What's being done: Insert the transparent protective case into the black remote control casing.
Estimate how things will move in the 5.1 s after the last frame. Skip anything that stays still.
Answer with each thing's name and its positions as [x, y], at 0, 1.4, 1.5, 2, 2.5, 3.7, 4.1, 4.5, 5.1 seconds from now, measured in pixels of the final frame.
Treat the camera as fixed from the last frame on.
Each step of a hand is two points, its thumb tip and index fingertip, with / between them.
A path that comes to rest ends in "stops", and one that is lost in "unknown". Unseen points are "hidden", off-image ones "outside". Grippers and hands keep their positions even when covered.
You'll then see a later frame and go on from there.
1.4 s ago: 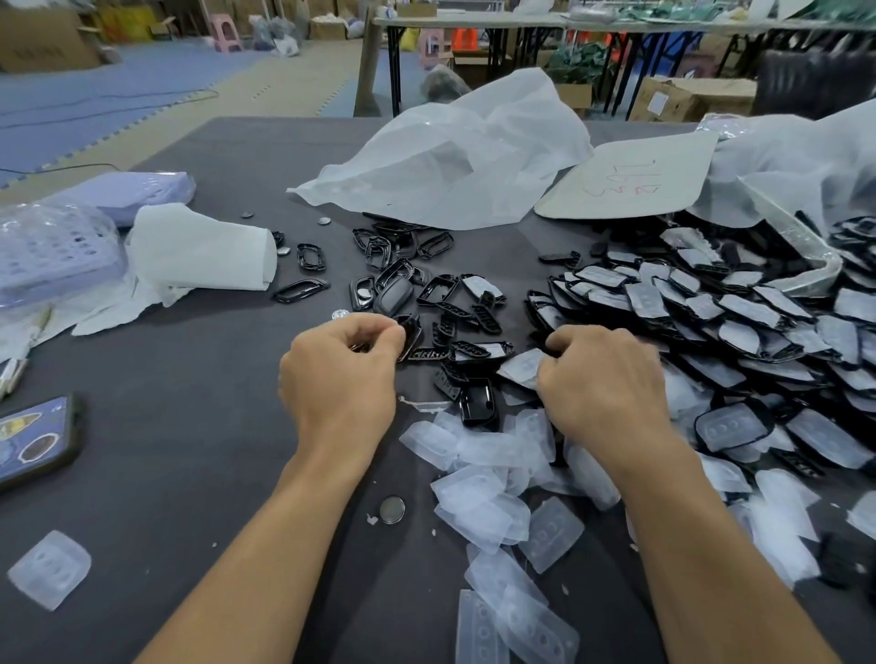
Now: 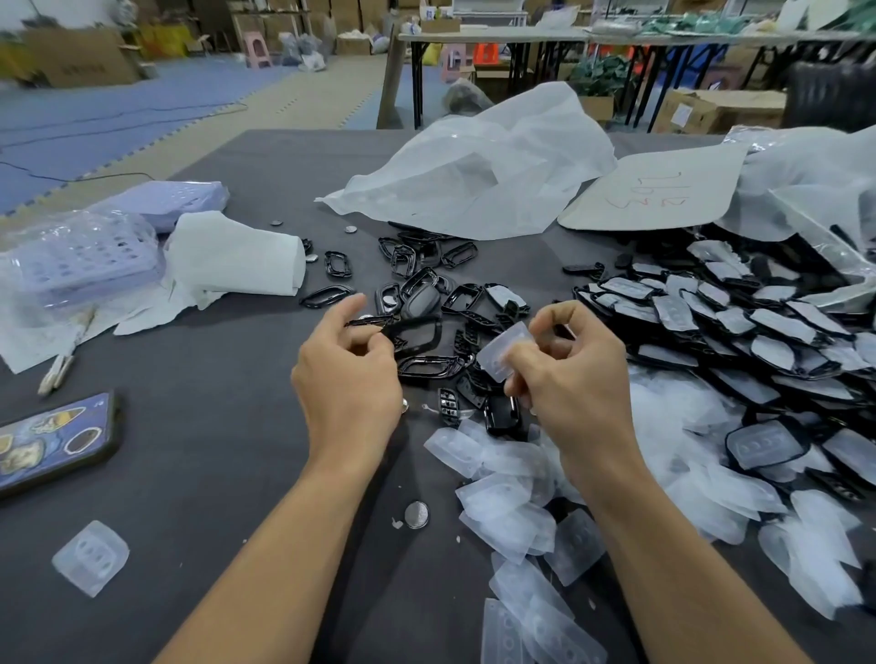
black remote casing frame: [408, 334] [418, 323] [426, 331] [457, 340] [477, 350] [477, 357] [462, 366] [407, 349] [416, 356]
black button insert: hidden [472, 351] [473, 342] [473, 346] [475, 356] [477, 358] [462, 366] [405, 345] [415, 352]
transparent protective case: [504, 352] [559, 315] stops
left hand: [368, 340]/[363, 292] [393, 342]/[388, 313] [404, 345]/[406, 316] [422, 341]/[427, 313] [458, 365]/[463, 336] [467, 362]/[471, 348] [458, 380]/[466, 353] [406, 353]/[396, 316] [415, 358]/[405, 328]
right hand: [513, 358]/[527, 343] [492, 339]/[482, 351] [496, 336]/[487, 348] [488, 350]/[483, 341] [478, 350]/[483, 362] [489, 344]/[490, 368] [484, 350]/[473, 360] [558, 371]/[535, 372] [523, 354]/[523, 370]

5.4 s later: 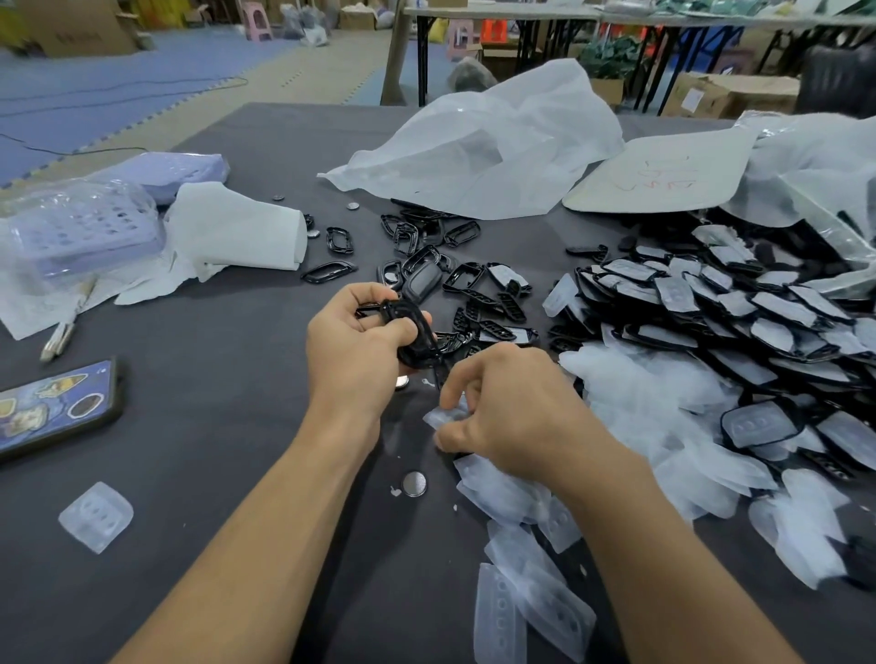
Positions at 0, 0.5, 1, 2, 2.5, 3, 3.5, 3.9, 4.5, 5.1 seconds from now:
black remote casing frame: [411, 333] [427, 336] [440, 342] [454, 336] [470, 346] [477, 339] [466, 338] stops
black button insert: [409, 330] [426, 334] [439, 338] hidden hidden hidden hidden hidden hidden hidden
transparent protective case: [446, 420] [473, 337] [488, 348] [475, 341] [476, 363] [476, 336] [464, 336] [468, 343] stops
left hand: [407, 333]/[398, 301] [434, 336]/[427, 304] [446, 341]/[451, 305] [464, 339]/[464, 298] [452, 359]/[484, 318] [473, 372]/[501, 316] [459, 343]/[484, 305] [457, 335]/[473, 323] [449, 338]/[453, 332] [452, 324]/[458, 324]
right hand: [429, 432]/[451, 413] [479, 345]/[459, 334] [481, 334]/[473, 332] [481, 329]/[486, 324] [477, 346]/[477, 351] [485, 323]/[487, 331] [471, 318]/[489, 325] [471, 335]/[488, 332] [472, 345]/[475, 347] [494, 328]/[466, 318]

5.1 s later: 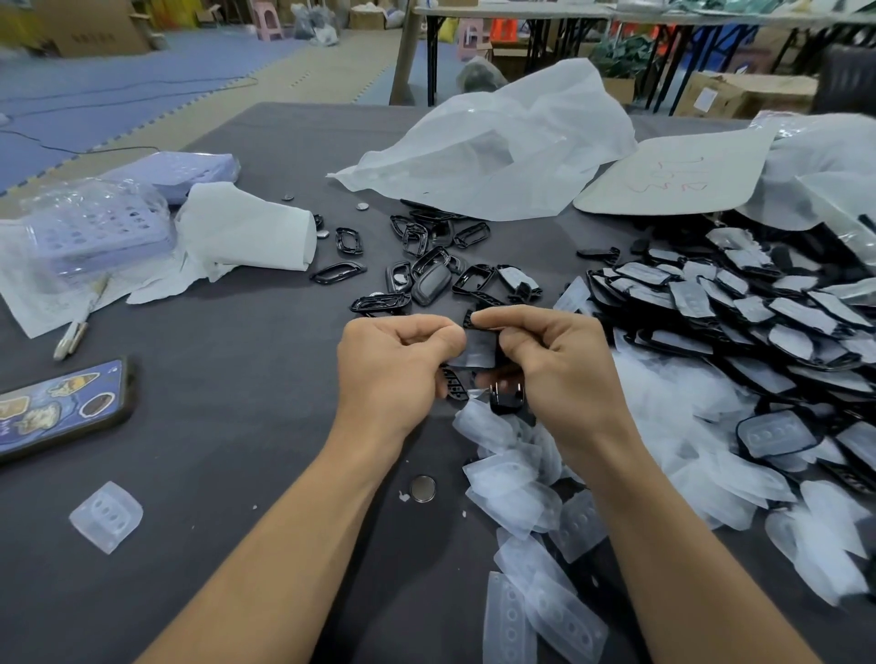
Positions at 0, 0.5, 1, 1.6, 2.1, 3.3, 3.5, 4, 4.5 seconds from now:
black remote casing frame: hidden hidden hidden [450, 346] [431, 340] [442, 308] [456, 315] [469, 326] [464, 311]
black button insert: hidden hidden hidden [481, 366] [468, 372] [488, 308] [484, 323] stops
left hand: [462, 328]/[468, 328] [460, 323]/[468, 323] [459, 360]/[475, 344] [422, 344]/[445, 323] [408, 346]/[430, 328] [417, 331]/[436, 298] [428, 336]/[445, 303] [443, 356]/[471, 314] [437, 326]/[439, 298]
right hand: [504, 332]/[475, 322] [495, 352]/[475, 326] [497, 350]/[481, 316] [620, 300]/[740, 234] [464, 371]/[474, 364] [505, 306]/[497, 320] [495, 326]/[494, 314] [493, 319]/[506, 318] [486, 329]/[488, 322]

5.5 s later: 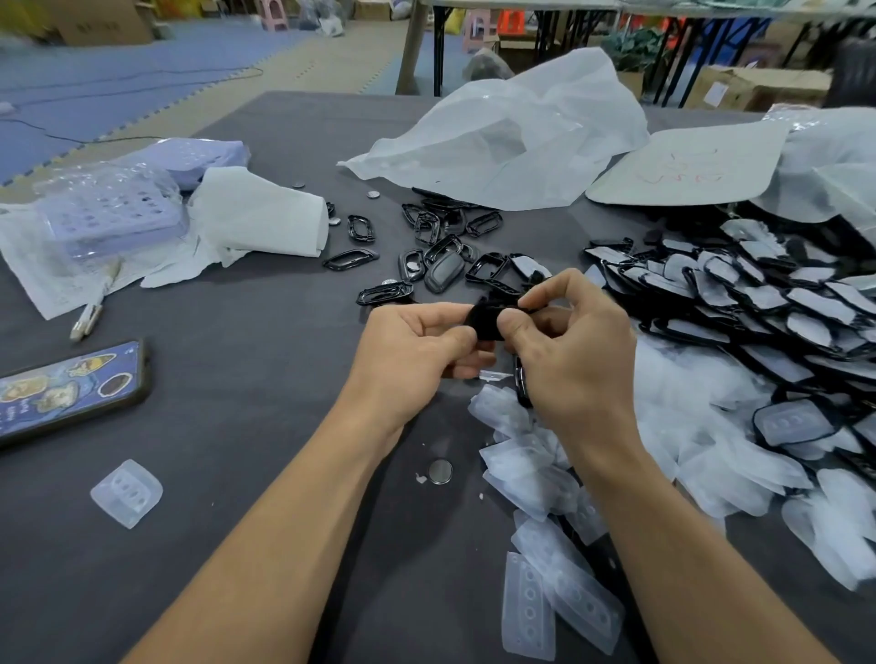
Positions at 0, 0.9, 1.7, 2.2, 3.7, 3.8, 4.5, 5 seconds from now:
black remote casing frame: [487, 319] [498, 325] [487, 313] [479, 322] [471, 327] [464, 325] [461, 322] [456, 327]
black button insert: [486, 320] [499, 326] [487, 314] [482, 325] [473, 327] [467, 325] [463, 323] [458, 327]
left hand: [470, 337]/[496, 316] [480, 328]/[504, 318] [472, 318]/[485, 300] [470, 330]/[483, 315] [479, 338]/[478, 318] [476, 333]/[474, 315] stops
right hand: [506, 308]/[523, 311] [490, 331]/[501, 339] [493, 320]/[491, 332] [497, 319]/[500, 346] [656, 323]/[645, 336] [625, 323]/[611, 327] [474, 385]/[484, 388] [461, 419]/[482, 405]

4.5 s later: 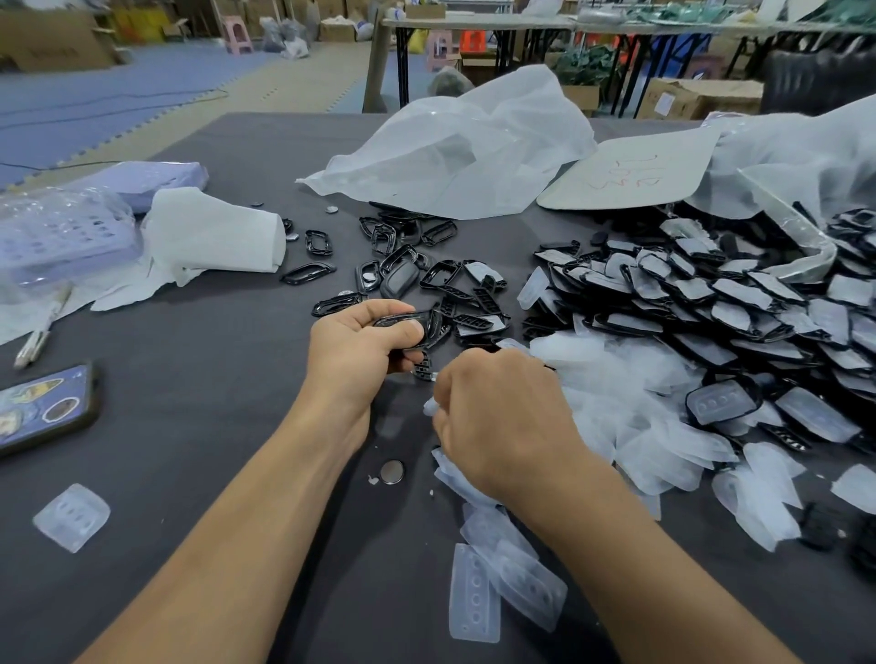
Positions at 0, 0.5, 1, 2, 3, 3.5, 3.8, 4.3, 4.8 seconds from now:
black remote casing frame: [412, 329] [407, 333] [411, 329] [453, 352] [455, 352] [460, 364] [469, 352] [469, 337] [465, 343]
transparent protective case: [438, 407] [436, 415] [452, 357] [457, 342] [464, 345] [455, 361] [460, 353] [466, 336] [462, 343]
left hand: [419, 334]/[414, 317] [422, 337]/[417, 319] [419, 330]/[412, 313] [443, 375]/[475, 341] [430, 396]/[476, 336] [433, 411]/[491, 341] [446, 385]/[487, 331] [442, 373]/[469, 326] [442, 354]/[459, 337]
right hand: [425, 388]/[436, 391] [414, 422]/[435, 407] [465, 354]/[444, 359] [464, 329]/[464, 329] [475, 333]/[469, 335] [460, 352]/[457, 347] [461, 341]/[473, 312] [486, 317]/[486, 317] [476, 323]/[474, 332]

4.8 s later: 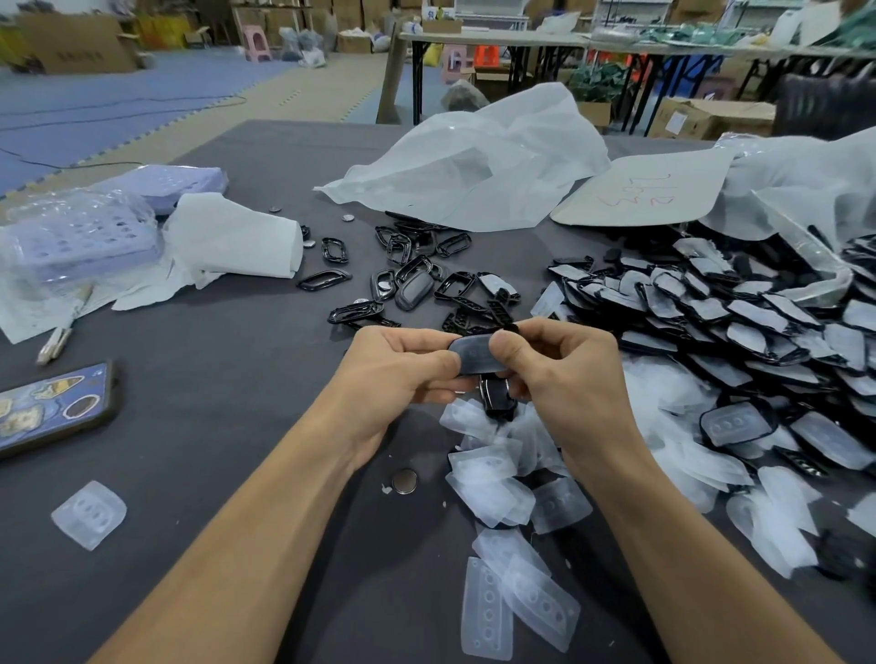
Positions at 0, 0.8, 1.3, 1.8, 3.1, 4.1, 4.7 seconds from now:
black remote casing frame: [356, 312] [356, 312] [356, 312] [356, 312] [356, 312] [389, 319] [404, 349]
left hand: [457, 365]/[474, 349] [463, 375]/[482, 360] [460, 365]/[479, 360] [466, 345]/[480, 351] [448, 378]/[467, 369] [390, 350]/[411, 327] [398, 349]/[400, 341]
right hand: [492, 336]/[490, 344] [495, 335]/[493, 355] [499, 333]/[494, 358] [495, 334]/[491, 364] [484, 378]/[476, 332] [508, 353]/[493, 316] [427, 387]/[430, 380]

